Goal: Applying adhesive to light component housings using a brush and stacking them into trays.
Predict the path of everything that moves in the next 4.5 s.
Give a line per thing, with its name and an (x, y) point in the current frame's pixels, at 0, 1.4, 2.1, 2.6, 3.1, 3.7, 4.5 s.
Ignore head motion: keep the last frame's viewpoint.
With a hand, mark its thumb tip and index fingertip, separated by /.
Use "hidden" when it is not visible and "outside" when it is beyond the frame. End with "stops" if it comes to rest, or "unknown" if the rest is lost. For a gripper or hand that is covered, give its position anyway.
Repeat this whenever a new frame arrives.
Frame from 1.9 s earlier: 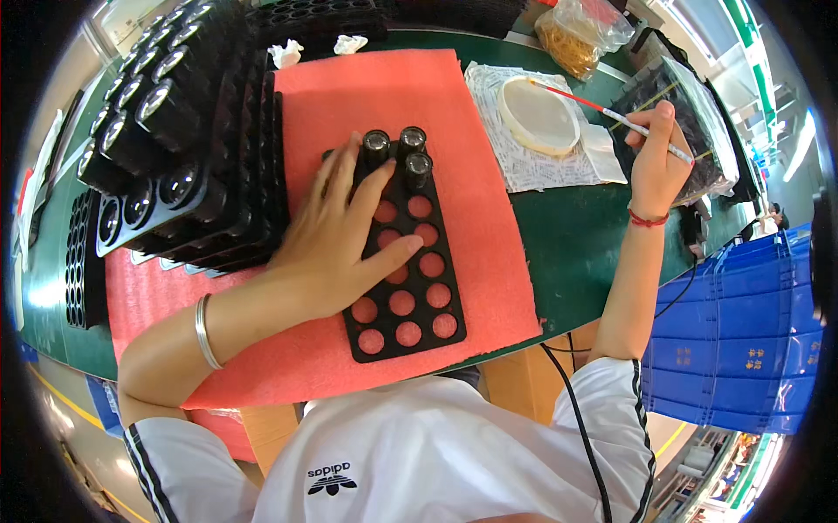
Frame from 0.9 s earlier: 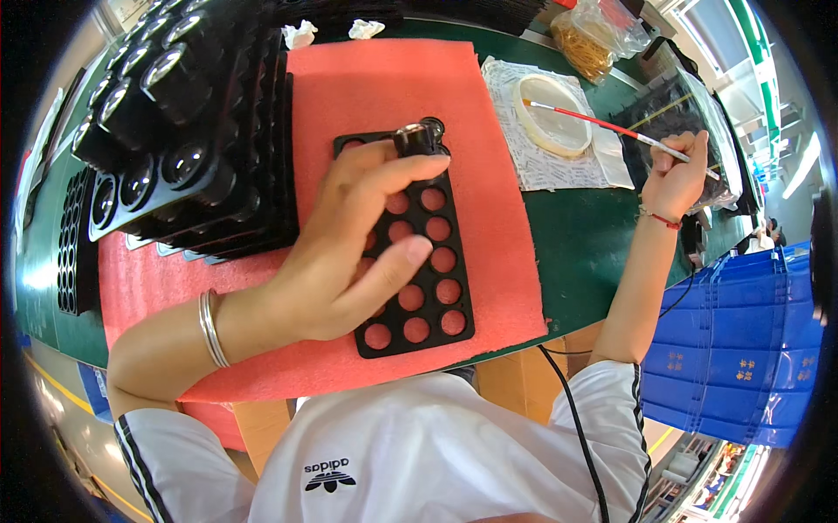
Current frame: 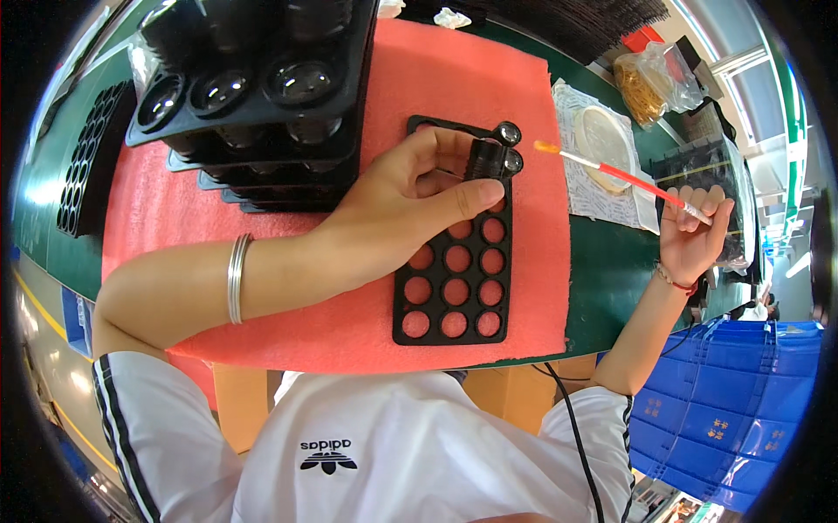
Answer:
red-handled brush: (628, 178) (609, 178) (651, 162) (648, 154) (648, 154) (652, 143) (689, 178)
black cylindrical light housing: (486, 162) (479, 159) (420, 113) (350, 67) (336, 43) (233, 55) (233, 55)
black perforated tray: (457, 235) (457, 235) (457, 235) (457, 235) (457, 235) (457, 235) (443, 211)
left hand: (492, 194)/(485, 160) (475, 178)/(485, 155) (473, 304)/(530, 301) (270, 119)/(265, 37) (270, 103)/(246, 41) (297, 173)/(266, 148) (441, 283)/(495, 175)
right hand: (732, 201)/(708, 216) (714, 197)/(690, 211) (728, 194)/(710, 207) (726, 191)/(710, 205) (727, 192)/(710, 206) (732, 200)/(714, 207) (746, 209)/(716, 202)

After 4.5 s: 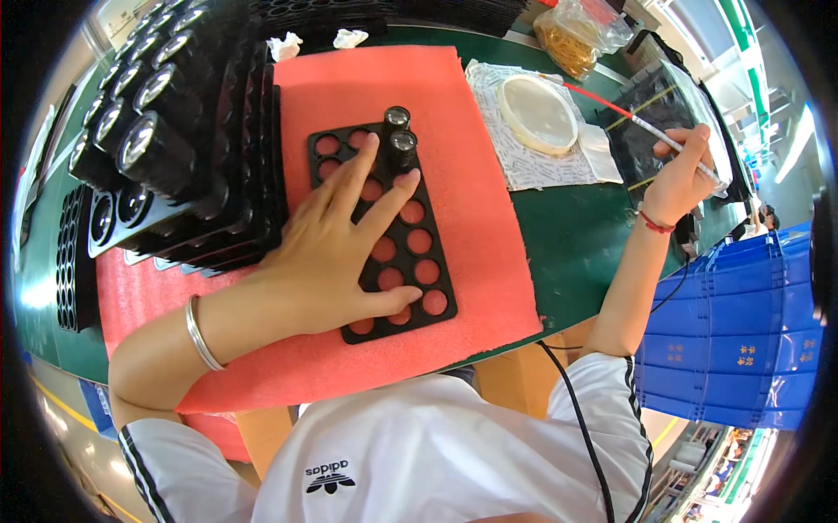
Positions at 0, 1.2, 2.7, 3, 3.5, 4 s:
red-handled brush: (632, 116) (650, 161) (567, 161) (575, 149) (559, 142) (545, 153)
black cylindrical light housing: (401, 149) (401, 149) (402, 169) (399, 165) (406, 171) (407, 177)
black perforated tray: (378, 228) (359, 228) stops
left hand: (394, 295)/(414, 180) (408, 241)/(406, 162) (387, 178)/(401, 186) (383, 169)/(397, 177) (415, 203)/(408, 165) (424, 214)/(404, 177)
right hand: (704, 129)/(670, 132) (727, 157)/(683, 171) (689, 124)/(661, 149) (685, 121)/(658, 145) (682, 121)/(653, 142) (676, 123)/(647, 146)

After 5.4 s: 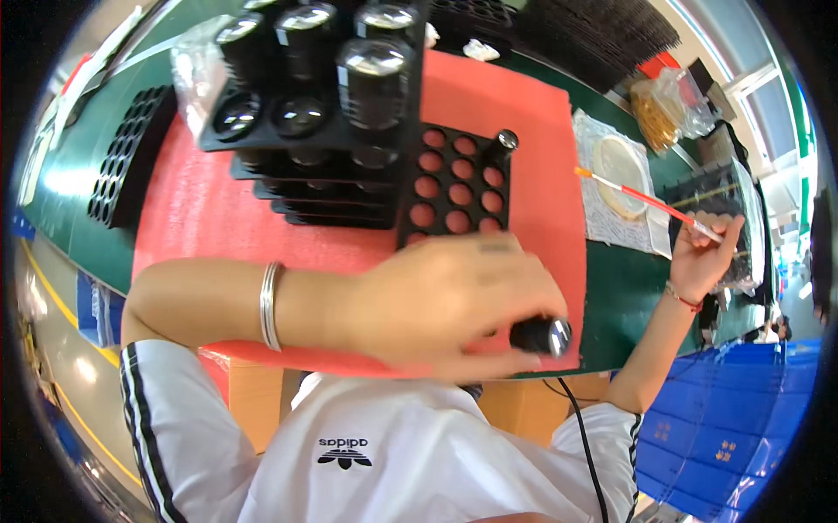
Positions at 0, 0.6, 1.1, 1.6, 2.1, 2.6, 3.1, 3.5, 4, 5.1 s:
red-handled brush: (651, 201) (654, 200) (653, 201) (649, 201) (648, 205) (662, 201) (703, 236) (697, 235) (689, 221) (638, 201)
black cylindrical light housing: (541, 336) (302, 74) (325, 74) (325, 76) (269, 84) stops
black cylindrical light housing: (501, 145) (501, 145) (501, 145) (501, 145) (501, 145) (501, 145) (501, 145) (500, 145) (538, 175) (534, 175)
left hand: (526, 347)/(554, 315) (272, 144)/(270, 38) (293, 128)/(258, 78) (292, 140)/(260, 97) (245, 140)/(213, 87) (504, 294)/(544, 216) (495, 242)/(504, 160) (508, 226)/(513, 151) (524, 197)/(530, 190) (546, 206)/(536, 172)
right hand: (738, 223)/(718, 235) (736, 218)/(717, 234) (737, 221)/(716, 236) (736, 221)/(715, 236) (737, 224)/(715, 239) (746, 230)/(723, 237) (762, 266)/(728, 255) (758, 249)/(726, 253) (752, 242)/(728, 246) (745, 237)/(714, 237)

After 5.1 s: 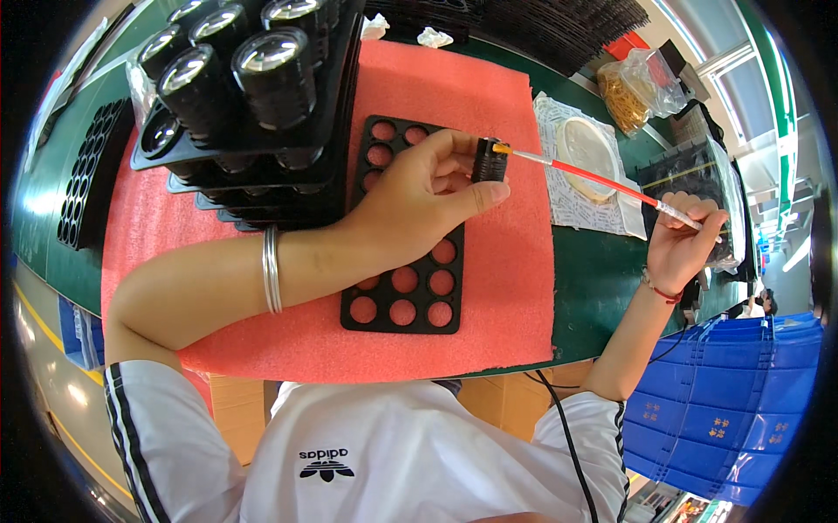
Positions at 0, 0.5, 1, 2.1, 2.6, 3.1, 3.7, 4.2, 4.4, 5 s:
red-handled brush: (608, 183) (612, 184) (622, 180) (613, 190) (617, 189) (623, 180) stops
black cylindrical light housing: (490, 161) (486, 157) (488, 159) (495, 174) (495, 175) (496, 180) (500, 186) (500, 188) (500, 188) (488, 163)
left hand: (503, 194)/(493, 158) (496, 178)/(501, 158) (496, 181)/(499, 161) (504, 205)/(499, 178) (503, 202)/(502, 176) (506, 212)/(500, 185) (510, 218)/(499, 190) (508, 221)/(501, 186) (507, 220)/(503, 187) (494, 184)/(497, 169)

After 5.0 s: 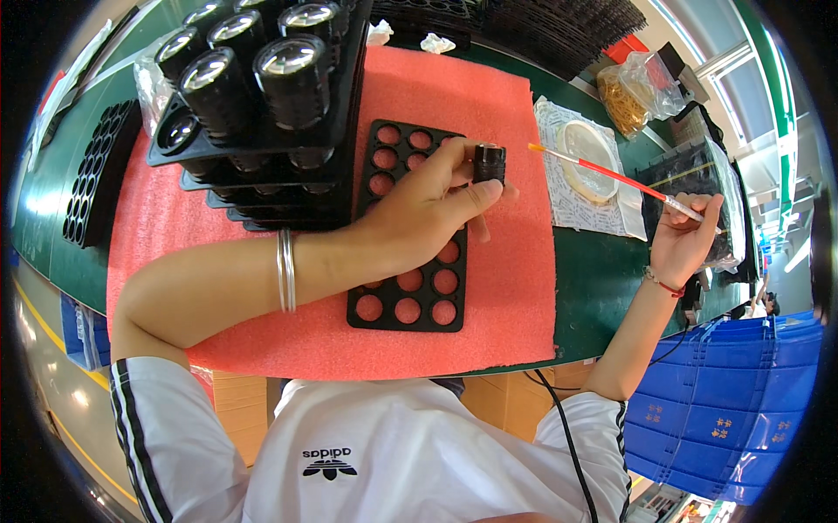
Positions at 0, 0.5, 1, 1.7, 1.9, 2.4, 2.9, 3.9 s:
red-handled brush: (626, 180) (611, 189) (627, 172) (645, 159) (649, 162) (651, 163) (657, 165) (664, 169)
black cylindrical light housing: (490, 166) (489, 165) (489, 171) (510, 400) (132, 98) (185, 98) (203, 94) (203, 94)
left hand: (496, 186)/(499, 171) (497, 190)/(495, 169) (500, 200)/(500, 176) (479, 402)/(517, 374) (138, 148)/(93, 56) (183, 134)/(151, 122) (131, 109)/(109, 78) unknown
right hand: (720, 202)/(697, 210) (722, 211)/(693, 218) (717, 199)/(692, 204) (710, 194)/(689, 192) (716, 203)/(695, 199) (719, 209)/(699, 202) stops

